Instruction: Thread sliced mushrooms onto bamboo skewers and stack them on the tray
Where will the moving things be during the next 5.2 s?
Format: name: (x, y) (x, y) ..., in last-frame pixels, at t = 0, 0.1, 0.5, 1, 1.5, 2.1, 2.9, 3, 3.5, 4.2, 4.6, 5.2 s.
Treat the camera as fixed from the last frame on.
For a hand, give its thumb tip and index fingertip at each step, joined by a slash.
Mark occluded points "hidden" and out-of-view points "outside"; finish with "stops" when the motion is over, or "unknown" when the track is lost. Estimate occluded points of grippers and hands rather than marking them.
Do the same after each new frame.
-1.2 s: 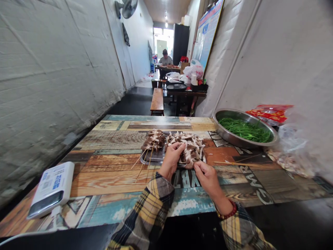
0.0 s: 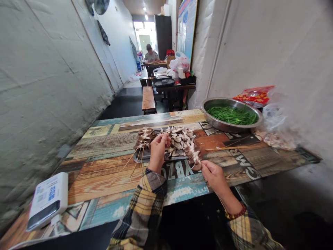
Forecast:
bamboo skewer with mushroom slices: (195, 157) (199, 157) (209, 151) (208, 150) (194, 159) (189, 159) stops
left hand: (168, 135)/(169, 137) (168, 137)/(169, 138) (175, 146)/(177, 147) (187, 145)/(189, 145) (182, 143)/(180, 143) (182, 147)/(179, 145) (181, 146)/(178, 143) (182, 146)/(178, 143) (183, 149)/(180, 143) (185, 147)/(185, 151) (186, 150)/(184, 154) (182, 145)/(183, 148)
right hand: (201, 165)/(197, 167) (205, 165)/(200, 166) (212, 161)/(208, 162) (213, 160)/(207, 161) (202, 167)/(198, 172) (196, 168)/(192, 172) (195, 168)/(191, 172) (195, 168)/(191, 172) (196, 168)/(192, 173) stops

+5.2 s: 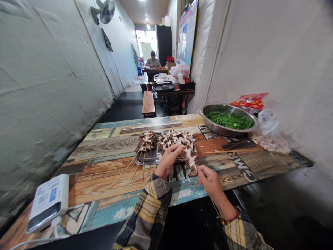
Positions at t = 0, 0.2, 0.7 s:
bamboo skewer with mushroom slices: (191, 160) (192, 159) (202, 155)
mushroom slice: (187, 150) (189, 149) (201, 147)
left hand: (183, 147)/(184, 150) (173, 142)/(175, 143) (179, 149)/(181, 150)
right hand: (197, 170)/(194, 174) (198, 169)/(196, 173) (205, 166)/(202, 168)

